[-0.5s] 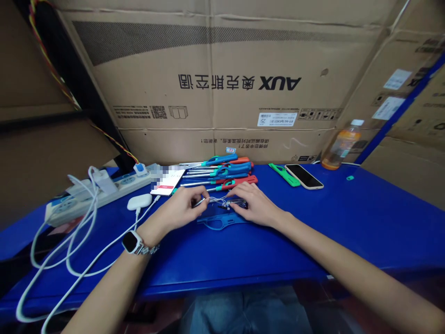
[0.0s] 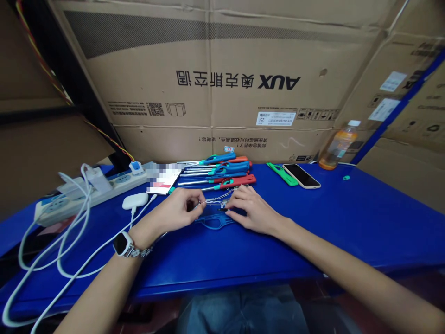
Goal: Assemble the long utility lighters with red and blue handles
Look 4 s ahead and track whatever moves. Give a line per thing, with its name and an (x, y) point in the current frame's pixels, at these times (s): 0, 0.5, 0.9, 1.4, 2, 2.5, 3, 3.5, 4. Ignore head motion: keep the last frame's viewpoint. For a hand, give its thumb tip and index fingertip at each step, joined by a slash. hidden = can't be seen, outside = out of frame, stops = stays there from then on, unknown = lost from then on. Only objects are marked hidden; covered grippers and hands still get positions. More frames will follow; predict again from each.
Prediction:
clear lighter fuel tank with metal tube: (225, 203) (228, 204) (228, 206) (229, 210) (229, 209) (229, 209) (228, 208) (231, 206) (233, 207)
blue lighter handle half-shell: (220, 219) (224, 220) (226, 221) (226, 220) (226, 219) (227, 219) (231, 218) stops
left hand: (205, 208)/(203, 212) (221, 221)/(227, 222) (220, 225)/(219, 232) (220, 222)/(225, 230) (219, 222)/(226, 224) (213, 225)/(226, 226) (213, 226)/(227, 228) (228, 211)/(225, 209) (229, 207)/(226, 209)
right hand: (227, 214)/(226, 212) (232, 222)/(225, 223) (233, 221)/(229, 222) (233, 222)/(231, 225) (232, 221)/(231, 224) (234, 219)/(231, 223) (234, 207)/(231, 206) (239, 207)/(236, 212) (236, 210)/(236, 207)

